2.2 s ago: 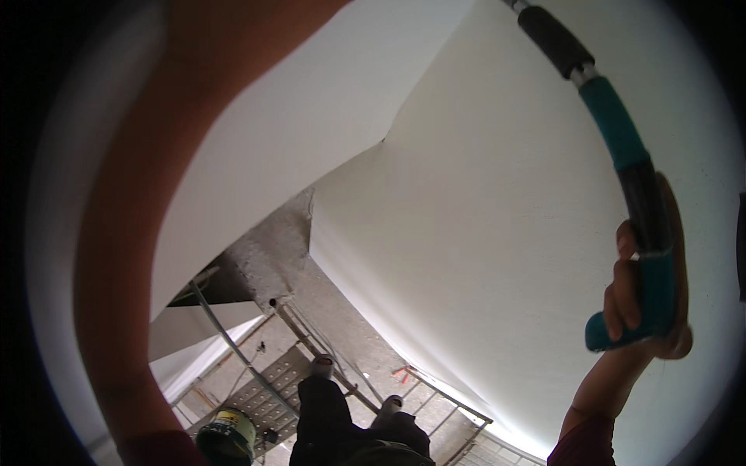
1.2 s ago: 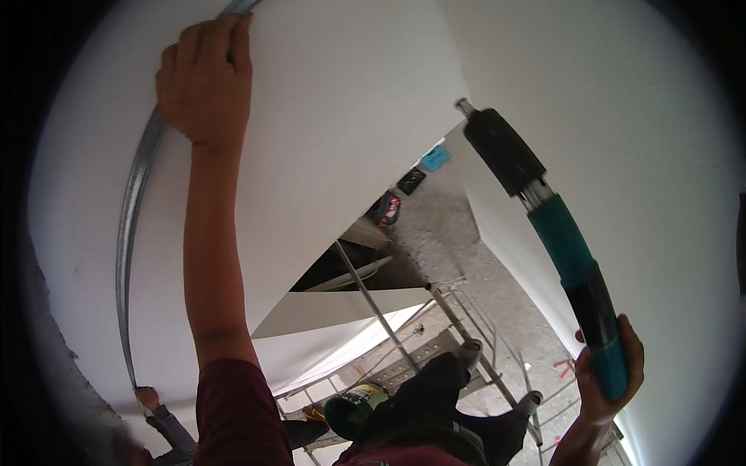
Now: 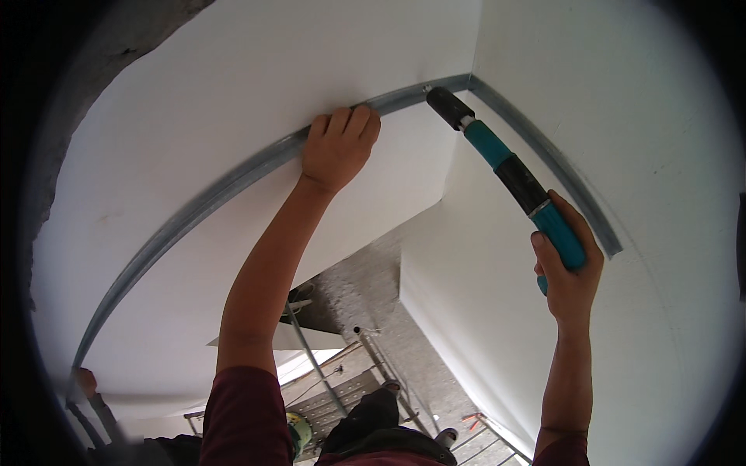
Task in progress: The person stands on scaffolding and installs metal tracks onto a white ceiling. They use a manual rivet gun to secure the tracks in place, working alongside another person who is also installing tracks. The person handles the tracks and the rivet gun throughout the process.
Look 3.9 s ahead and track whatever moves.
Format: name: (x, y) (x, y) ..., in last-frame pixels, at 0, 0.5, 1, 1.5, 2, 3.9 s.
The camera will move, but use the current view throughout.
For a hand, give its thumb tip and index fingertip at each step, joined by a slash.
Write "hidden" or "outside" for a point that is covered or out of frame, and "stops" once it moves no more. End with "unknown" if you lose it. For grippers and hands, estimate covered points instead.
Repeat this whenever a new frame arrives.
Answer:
teal and black rivet gun: (511, 171) (519, 160) (518, 147) (542, 122) (526, 114) (249, 352)
long metal track with bent end: (221, 190) (222, 195) (168, 210) stops
left hand: (365, 120)/(367, 119) (367, 121)/(368, 123) (315, 122)/(286, 77) unknown
right hand: (535, 239)/(551, 200) (547, 217)/(558, 180) (548, 200)/(549, 156) (562, 153)/(563, 160) (551, 141)/(556, 156) (300, 374)/(285, 355)

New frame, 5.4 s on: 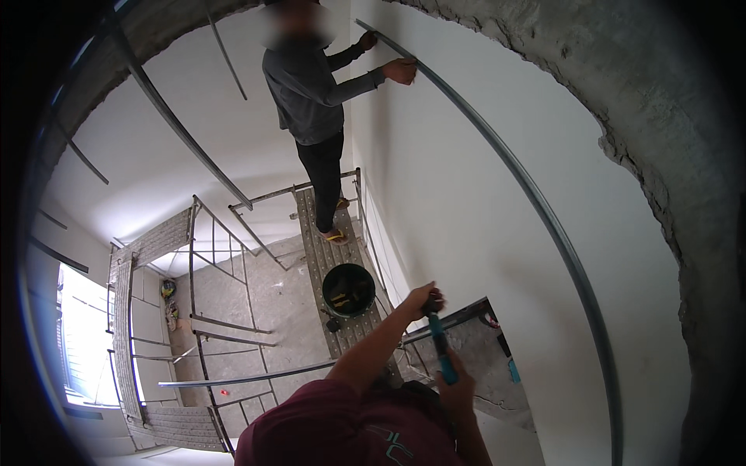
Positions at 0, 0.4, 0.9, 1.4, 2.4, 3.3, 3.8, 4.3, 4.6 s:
teal and black rivet gun: (439, 340) (411, 336) (459, 387) (487, 449) (449, 432) (421, 454) (462, 437) (478, 439) (480, 449)
left hand: (430, 279)/(438, 291) (396, 289)/(400, 293) (360, 402)/(354, 403) (393, 404)/(391, 400) (389, 377)/(388, 375) (373, 330)/(371, 328) (451, 325)/(448, 329) (548, 350)/(552, 364) (554, 353)/(556, 366)
right hand: (442, 375)/(452, 348) (421, 369)/(423, 344) (462, 408)/(467, 390) (479, 452)/(486, 441) (442, 442)/(446, 434) (404, 456)/(419, 461) (432, 457)/(455, 457) outside outside

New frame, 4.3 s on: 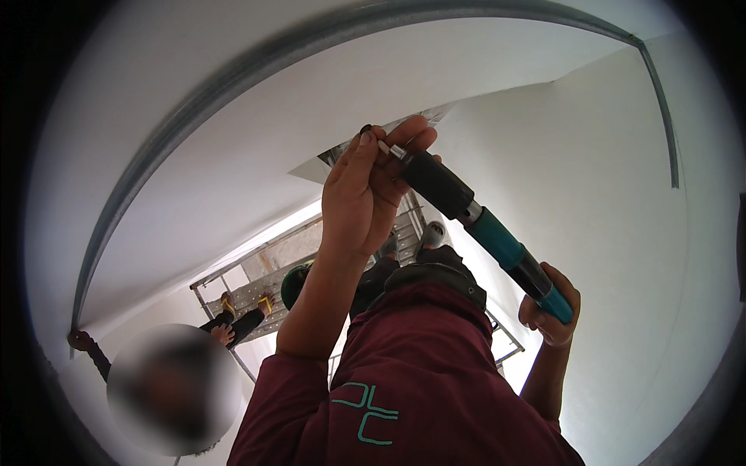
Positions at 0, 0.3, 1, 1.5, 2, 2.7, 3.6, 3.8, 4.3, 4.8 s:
teal and black rivet gun: (492, 236) (507, 236) (472, 220) (477, 224) (577, 185) (510, 190) (410, 193) (367, 231) (344, 248) (372, 221)
long metal track with bent end: (163, 140) (163, 140) (163, 140) (163, 140) (180, 161) (125, 222) (188, 122) (160, 172) (136, 213) (136, 211)
small nail with washer: (368, 132) (375, 127) (359, 130) (350, 132) (589, 34) (522, 95) (320, 38) (261, 106) hidden hidden
left hand: (361, 136)/(390, 134) (367, 134)/(397, 132) (293, 203)/(321, 180) (267, 221)/(240, 203) (222, 125)/(204, 129) (181, 129)/(168, 132) (181, 147)/(171, 141) (206, 125)/(201, 123) (210, 125)/(208, 121) (210, 121)/(209, 122)
right hand: (535, 318)/(542, 264) (549, 322)/(560, 269) (506, 302)/(519, 241) (517, 308)/(532, 253) (530, 273)/(563, 229) (477, 249)/(490, 226) (423, 290)/(457, 253) (395, 315)/(422, 279) (368, 316)/(392, 277) (390, 295)/(422, 243)

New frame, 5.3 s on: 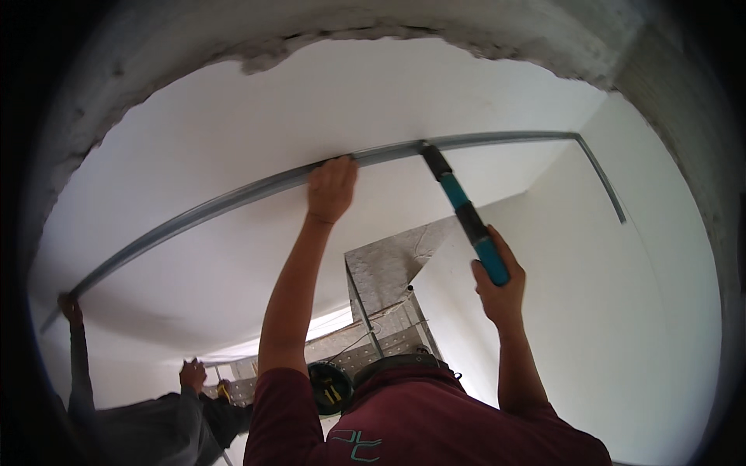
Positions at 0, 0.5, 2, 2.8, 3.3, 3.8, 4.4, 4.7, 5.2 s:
teal and black rivet gun: (464, 211) (467, 205) (507, 218) (490, 282) (350, 337) (353, 343) (398, 355) (479, 333) (476, 320)
long metal track with bent end: (268, 186) (267, 169) stops
left hand: (354, 170)/(355, 162) (501, 270)/(470, 238) unknown
right hand: (478, 264)/(490, 230) (482, 257)/(491, 228) (516, 256)/(524, 234) (509, 335)/(516, 302) (378, 370)/(368, 338) (378, 370)/(359, 344) (424, 361)/(407, 345) (486, 339)/(483, 329) (489, 323)/(484, 312)

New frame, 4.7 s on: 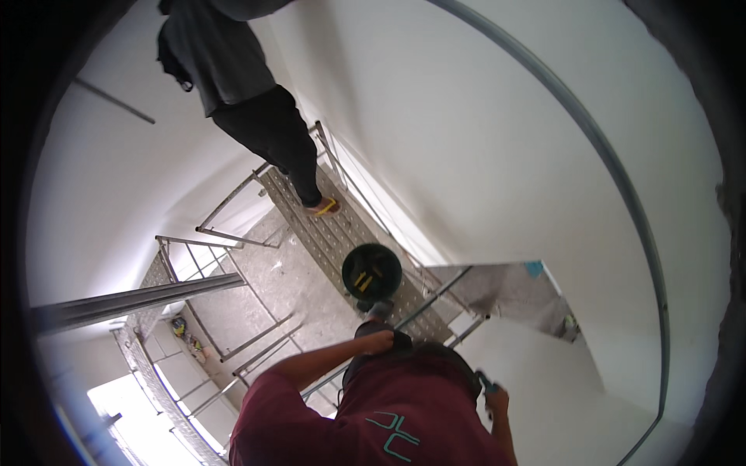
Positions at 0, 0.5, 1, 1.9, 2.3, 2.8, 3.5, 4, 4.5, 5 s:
teal and black rivet gun: (486, 383) (498, 375) (487, 366) (504, 339) (506, 347) (501, 297) (498, 238) (540, 229) (543, 217) (523, 195)
long metal track with bent end: (554, 87) (554, 87) (554, 87) (554, 87) (554, 87) (554, 87) (554, 87) outside (468, 3) (539, 54)
small nail with washer: hidden hidden hidden (332, 335) (420, 289) (453, 194) (546, 129) (583, 107) (572, 87) hidden
left hand: (396, 343)/(394, 347) (395, 338)/(391, 339) (397, 338)/(391, 339) (336, 338)/(331, 329) (439, 322)/(461, 315) (489, 228)/(509, 214) (480, 45)/(474, 19) outside unknown
right hand: (484, 392)/(491, 385) (501, 388)/(507, 378) (487, 374)/(492, 360) (519, 372)/(523, 346) (543, 399)/(544, 358) (516, 369)/(533, 329) (436, 293)/(453, 281) (441, 242)/(498, 269) (440, 235)/(492, 244) (438, 237)/(488, 247)

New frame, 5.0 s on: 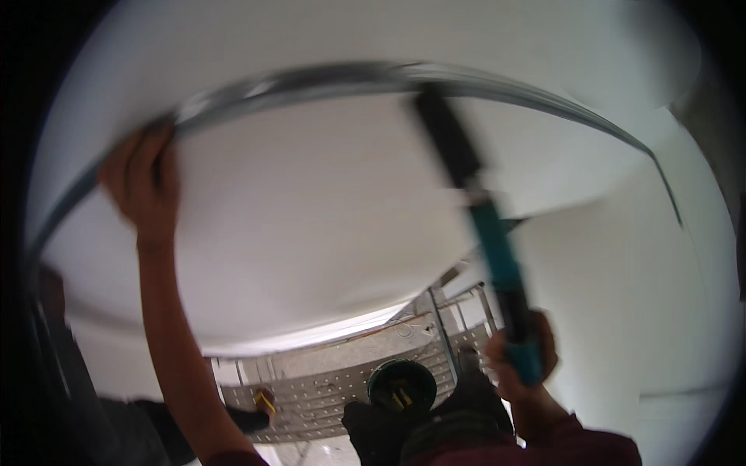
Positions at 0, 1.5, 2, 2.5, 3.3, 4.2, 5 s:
teal and black rivet gun: (490, 239) (489, 249) (468, 220) (440, 190) (342, 376) (369, 371) (407, 372)
long metal track with bent end: (338, 79) (282, 117) stops
right hand: (493, 362)/(528, 313) (497, 390)/(535, 305) (507, 363)/(545, 275) (464, 291)/(493, 200) (431, 395)/(394, 382) (434, 377)/(397, 367) (481, 369)/(443, 358)

